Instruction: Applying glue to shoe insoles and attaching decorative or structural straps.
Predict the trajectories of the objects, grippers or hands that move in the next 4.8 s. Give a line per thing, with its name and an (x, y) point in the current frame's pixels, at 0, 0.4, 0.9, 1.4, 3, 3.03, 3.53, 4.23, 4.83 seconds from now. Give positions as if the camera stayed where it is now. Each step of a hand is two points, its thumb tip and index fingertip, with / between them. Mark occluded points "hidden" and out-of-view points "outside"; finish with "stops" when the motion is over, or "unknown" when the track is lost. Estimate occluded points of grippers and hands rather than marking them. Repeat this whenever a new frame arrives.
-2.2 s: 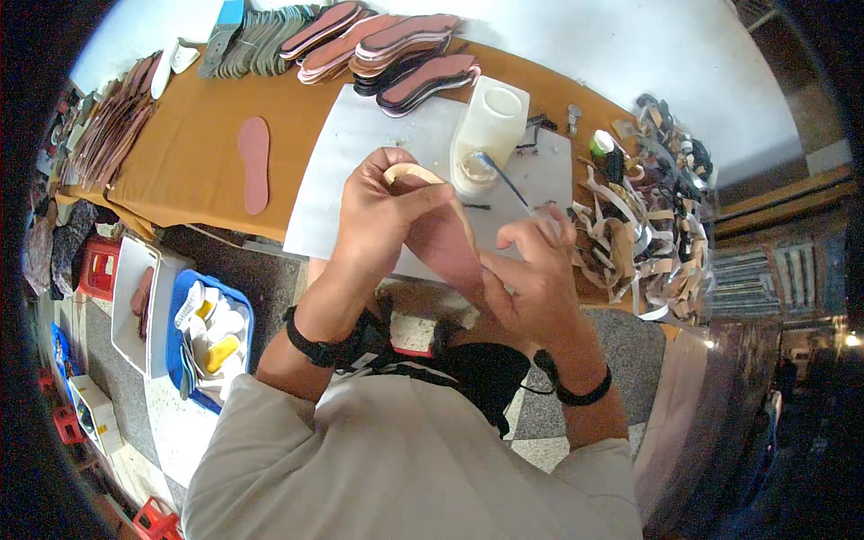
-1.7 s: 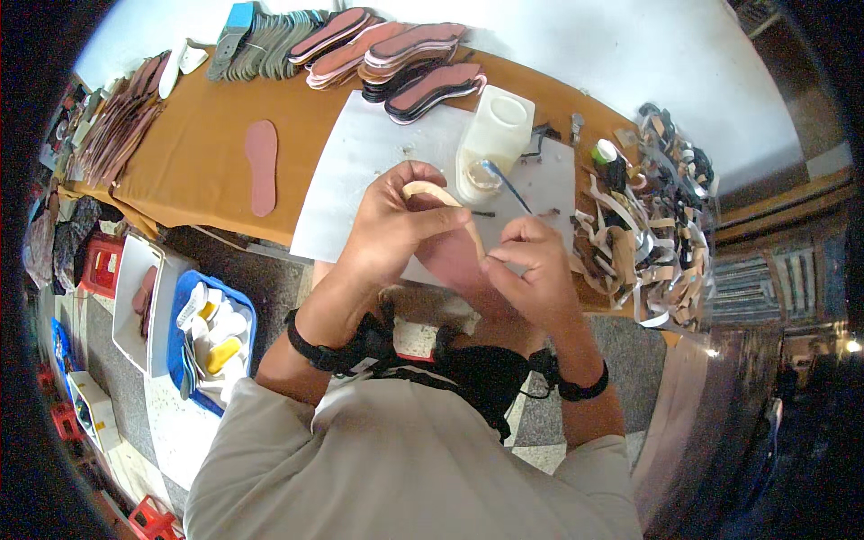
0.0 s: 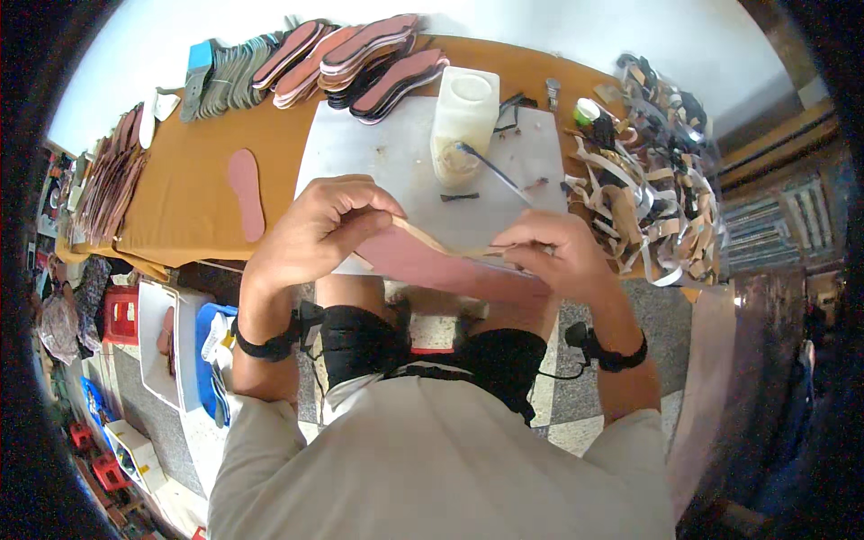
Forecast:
pink insole with beige edging: (439, 266) (431, 264) (436, 270) (432, 267) (463, 273) (461, 271) (434, 279) (436, 265) (454, 255)
beige edging strip: (443, 248) (442, 243) (447, 246) (443, 242) (487, 243) (487, 238) (463, 236) (455, 215) (468, 214)
left hand: (383, 221)/(394, 218) (366, 225)/(377, 223) (359, 232)/(369, 232) (354, 232)/(364, 231) (457, 263)/(455, 257) (450, 260)/(449, 256) (416, 258)/(419, 260) (421, 243)/(428, 247) (435, 246)/(437, 245)
right hand: (509, 257)/(499, 247) (538, 247)/(530, 242) (556, 249)/(549, 246) (549, 250)/(540, 245) (547, 244)/(538, 232) (554, 240)/(542, 224) (523, 241)/(521, 228) (505, 239)/(506, 223) (504, 232)/(506, 224)

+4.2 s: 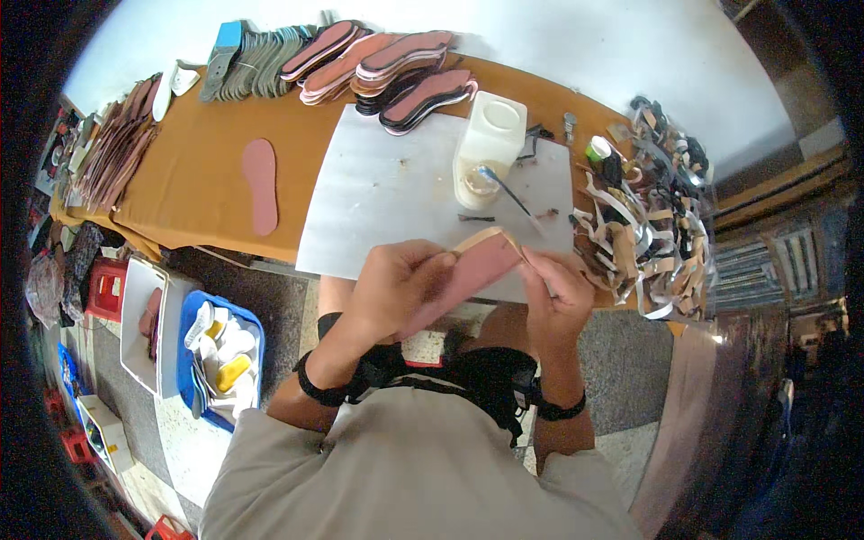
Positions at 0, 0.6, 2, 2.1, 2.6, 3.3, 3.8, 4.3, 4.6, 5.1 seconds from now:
pink insole with beige edging: (456, 282) (473, 274) (480, 261) (488, 262) (493, 288) (464, 310) (468, 314) (476, 305) (486, 305) (426, 309)
beige edging strip: (479, 236) (491, 238) (490, 242) (496, 245) (490, 255) (465, 251) (474, 255) (480, 256) (485, 245) (371, 334)
left hand: (444, 260)/(447, 264) (457, 264)/(457, 263) (489, 241)/(490, 245) (496, 248)/(495, 250) (503, 256)/(500, 249) (472, 244)/(476, 247) (465, 238)/(471, 252) (482, 246)/(481, 257) (494, 246)/(502, 234) (395, 272)/(408, 258)
right hand: (525, 264)/(527, 250) (523, 257)/(525, 250) (511, 258)/(506, 254) (514, 262)/(508, 259) (504, 270)/(508, 261) (475, 265)/(483, 262) (482, 265)/(489, 263) (489, 268)/(495, 269) (506, 264)/(511, 262) (420, 354)/(423, 345)

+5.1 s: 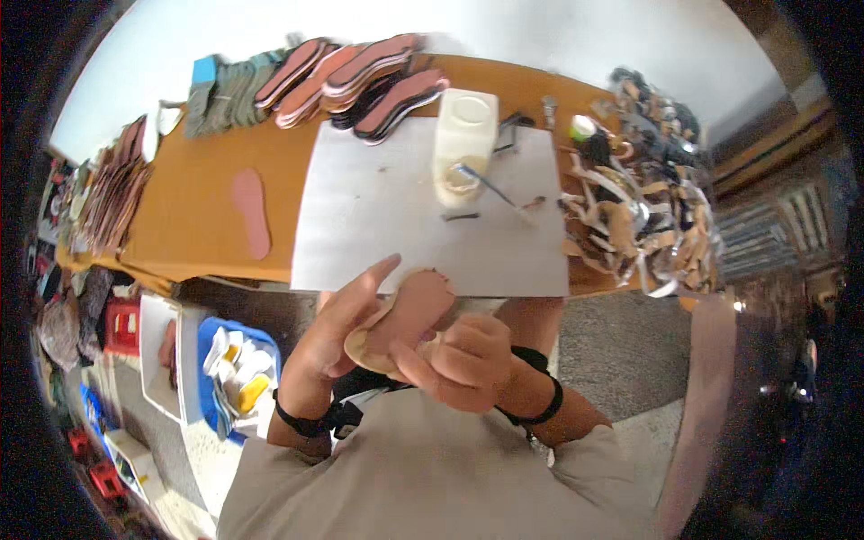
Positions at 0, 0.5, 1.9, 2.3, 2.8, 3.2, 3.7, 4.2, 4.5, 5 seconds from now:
pink insole with beige edging: (405, 317) (336, 247) (382, 222) (321, 221) (263, 122) (301, 81) (318, 82) stops
beige edging strip: (355, 347) (302, 227) (355, 193) (317, 212) (253, 122) hidden hidden hidden hidden hidden
plain pink insole: (251, 212) (251, 212) (251, 212) (251, 212) (251, 212) (251, 212) (251, 212) (251, 204) (246, 197) (267, 182)
left hand: (371, 285)/(389, 269) (353, 303)/(310, 241) (412, 298)/(369, 259) (363, 278)/(359, 270) (283, 170)/(276, 166) (289, 123)/(278, 113) (314, 115)/(282, 88) (273, 223)/(242, 211) (260, 219)/(242, 205) (270, 214)/(263, 208)
right hand: (402, 361)/(399, 353) (413, 310)/(414, 290) (404, 325)/(408, 318) (445, 288)/(453, 289) (575, 227)/(583, 231) (572, 221)/(579, 234) (571, 225)/(576, 234) (579, 228)/(584, 234) (567, 224)/(574, 232) (570, 223)/(574, 232)

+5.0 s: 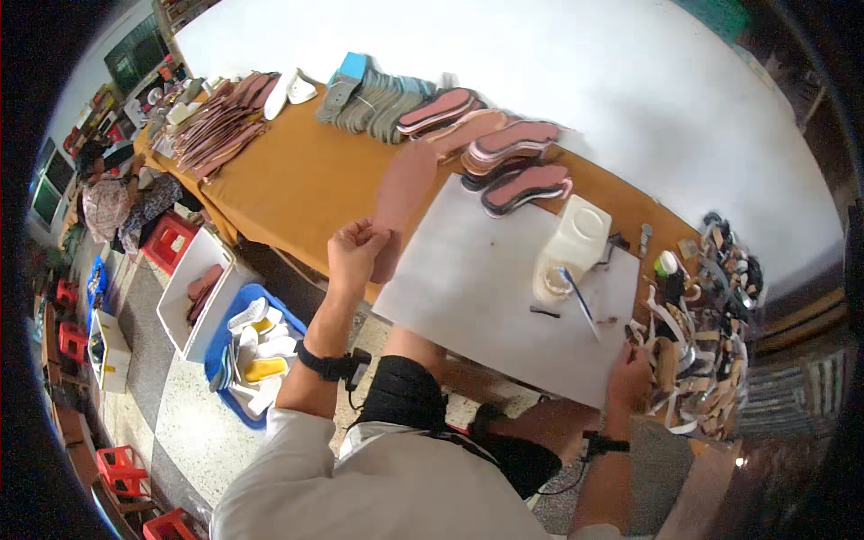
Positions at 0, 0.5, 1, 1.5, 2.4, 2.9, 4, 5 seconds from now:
plain pink insole: (401, 205) (500, 258) (474, 261) (476, 246) (489, 225) (482, 242) (300, 287) (369, 202)
bundle of black straps: hidden hidden hidden hidden (749, 276) (749, 276) (742, 286) (831, 249)
left hand: (386, 231)/(380, 222) (453, 262)/(470, 263) (433, 236)/(471, 255) (465, 258)/(480, 269) (456, 280)/(467, 288) (447, 309)/(451, 303) (288, 318)/(282, 346) (343, 247)/(342, 270)
right hand: (631, 346)/(631, 355) (625, 341)/(624, 352) (626, 339)/(627, 346) (727, 374)/(727, 382) (758, 408)/(759, 418) (751, 442)/(749, 448) (729, 307)/(734, 300) (832, 287)/(835, 281)

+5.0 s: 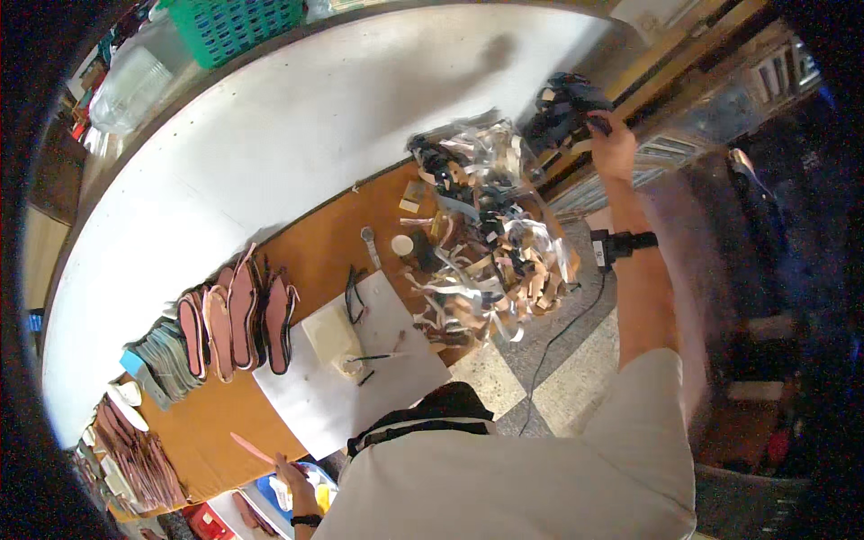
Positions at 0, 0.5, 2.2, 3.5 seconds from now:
plain pink insole: (261, 454) (254, 451) (280, 424) (293, 412)
bundle of black straps: (564, 109) (558, 234) (498, 279) (498, 279)
left hand: (271, 452)/(283, 454) (264, 447)/(274, 448) (303, 429)/(305, 435) (327, 419)/(316, 421)
right hand: (591, 126)/(593, 115) (583, 236)/(588, 226) (524, 394)/(526, 395) (465, 382)/(465, 372)

